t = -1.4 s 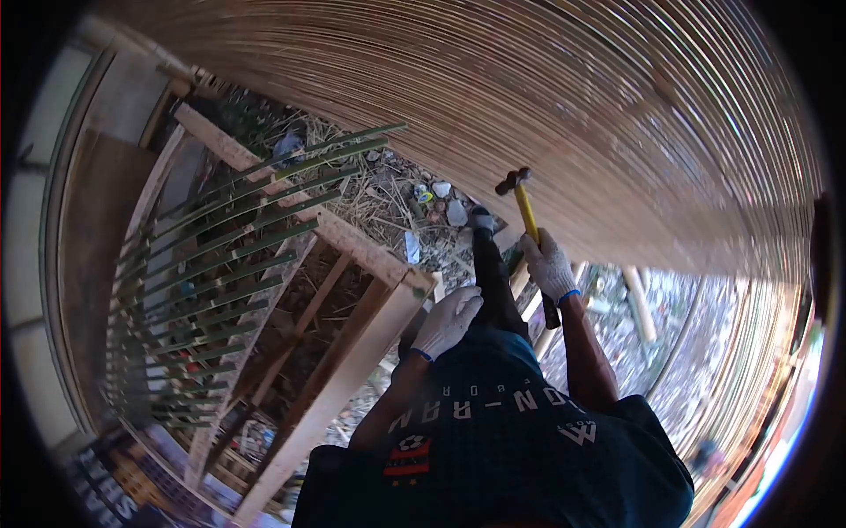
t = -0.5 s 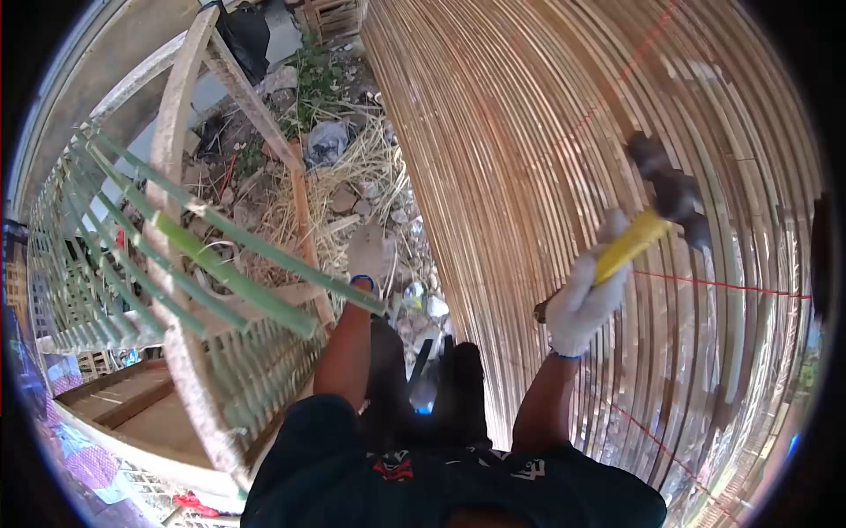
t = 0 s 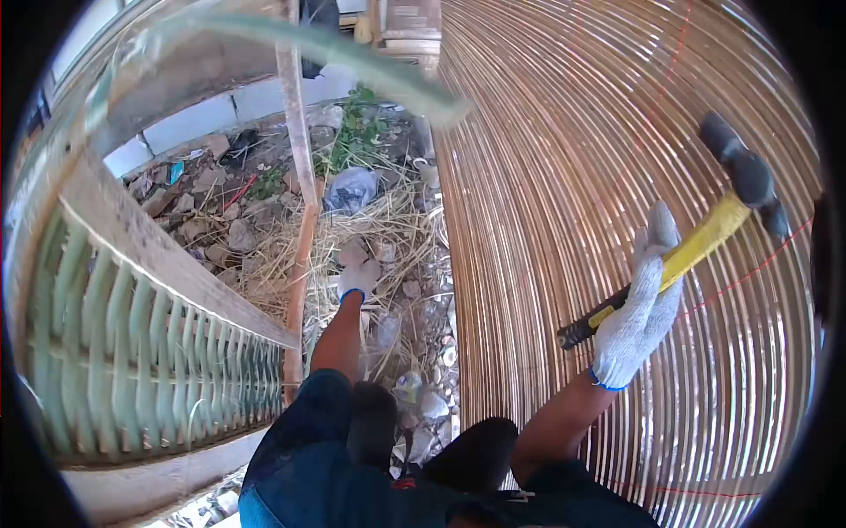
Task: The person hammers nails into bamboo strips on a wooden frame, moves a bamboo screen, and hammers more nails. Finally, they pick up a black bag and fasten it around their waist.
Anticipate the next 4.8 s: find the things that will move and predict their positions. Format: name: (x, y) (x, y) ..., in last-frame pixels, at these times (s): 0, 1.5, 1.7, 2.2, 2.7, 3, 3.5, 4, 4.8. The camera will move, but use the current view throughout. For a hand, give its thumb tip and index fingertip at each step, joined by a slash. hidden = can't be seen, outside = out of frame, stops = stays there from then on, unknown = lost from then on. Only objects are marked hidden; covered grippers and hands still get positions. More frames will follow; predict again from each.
yellow-handled hammer: (694, 248) (561, 275) (581, 286) (677, 344) (621, 296) (567, 250) (514, 263) (526, 288) outside
small bunch of nails: hidden hidden hidden hidden (336, 198) (333, 200) (426, 296) hidden hidden
left hand: (374, 262)/(364, 262) (332, 216)/(327, 217) (342, 203)/(338, 202) (353, 197)/(358, 193) (337, 199)/(335, 197) (335, 202)/(337, 204) (424, 300)/(424, 301) (443, 339)/(436, 342) outside
right hand: (664, 258)/(672, 219) (552, 279)/(548, 288) (568, 294)/(576, 286) (652, 373)/(660, 352) (602, 316)/(613, 298) (546, 270)/(563, 247) (512, 282)/(523, 261) (513, 306)/(534, 295) outside

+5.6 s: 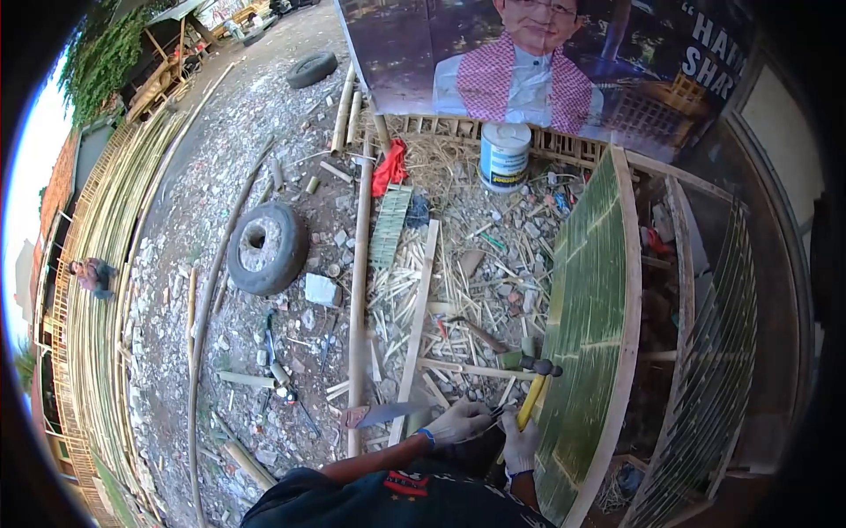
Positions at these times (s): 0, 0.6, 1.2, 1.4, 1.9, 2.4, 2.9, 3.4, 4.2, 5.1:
yellow-handled hammer: (529, 404) (564, 258) (549, 218) (538, 204) (528, 200) (509, 272) (492, 350) (482, 366) (499, 350) (499, 350)
small bunch of nails: (496, 413) (537, 208) (490, 136) (473, 124) hidden hidden hidden hidden hidden hidden
left hand: (489, 416)/(487, 418) (533, 208)/(533, 219) (489, 134)/(492, 137) (472, 124)/(477, 126) (496, 110)/(498, 108) (419, 155)/(419, 161) (430, 150)/(427, 156) (454, 144)/(454, 150) (563, 189)/(563, 202) (546, 154)/(546, 161)
right hand: (507, 413)/(509, 412) (546, 209)/(553, 214) (516, 146)/(520, 151) (501, 132)/(507, 136) (503, 117)/(507, 125) (543, 195)/(546, 207) (521, 291)/(520, 303) (497, 330)/(501, 341) (556, 186)/(554, 193) (520, 306)/(514, 305)

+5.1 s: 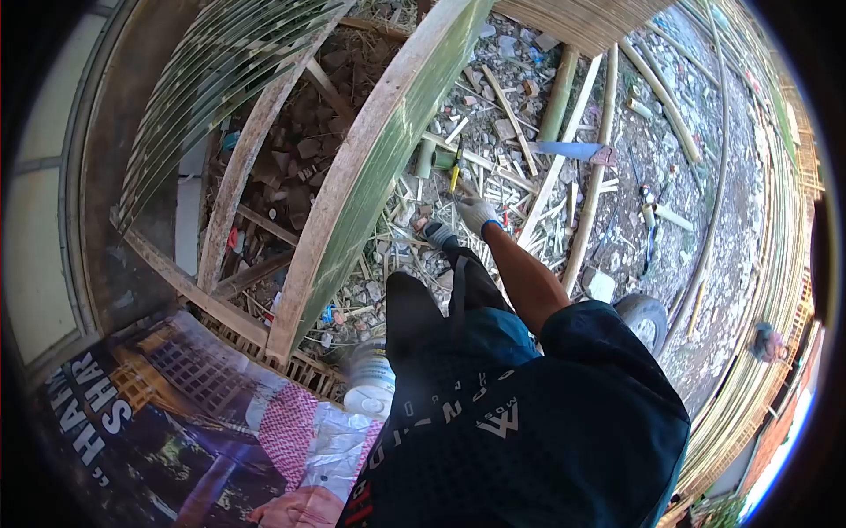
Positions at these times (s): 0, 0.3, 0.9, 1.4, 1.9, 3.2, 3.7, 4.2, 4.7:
left hand: (380, 377)/(376, 367) (358, 381)/(359, 371) (328, 429)/(335, 419) (329, 434)/(337, 431) (339, 424)/(342, 416) (379, 434)/(374, 430) (415, 457)/(409, 450) (431, 455)/(429, 449) (438, 457)/(438, 450)
right hand: (461, 207)/(462, 210) (495, 290)/(498, 293) (440, 463)/(439, 461) (427, 452)/(425, 450) (415, 474)/(412, 470) (447, 474)/(451, 460) (458, 485)/(465, 472) (443, 460)/(450, 452) (452, 462)/(454, 453)

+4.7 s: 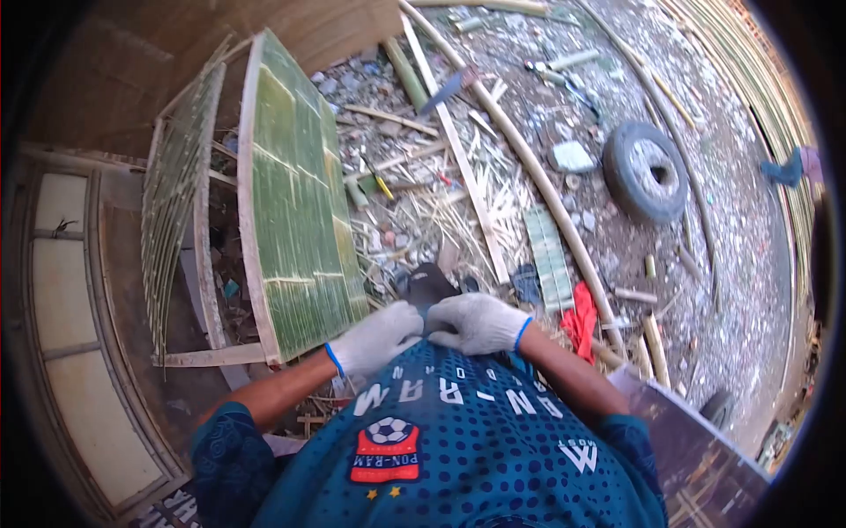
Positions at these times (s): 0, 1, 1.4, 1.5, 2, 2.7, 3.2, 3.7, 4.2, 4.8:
black waist bag: hidden hidden (310, 262) (324, 248) (394, 236) (408, 243) (369, 252) (327, 278) (325, 284) (311, 254)
left hand: (419, 342)/(415, 335) (307, 307)/(325, 308) (377, 211)/(392, 225) (390, 209)/(403, 225) (413, 205)/(421, 228) (358, 200)/(375, 235) (309, 257)/(320, 264) (310, 325)/(327, 332) (316, 327)/(319, 331) (344, 236)/(353, 243)
right hand: (437, 338)/(442, 331) (312, 338)/(311, 332) (325, 271)/(330, 268) (341, 263)/(346, 260) (434, 260)/(438, 262) (467, 241)/(476, 246) (434, 239)/(439, 240) (313, 262)/(317, 236) (328, 280)/(317, 249) (326, 265)/(326, 249)

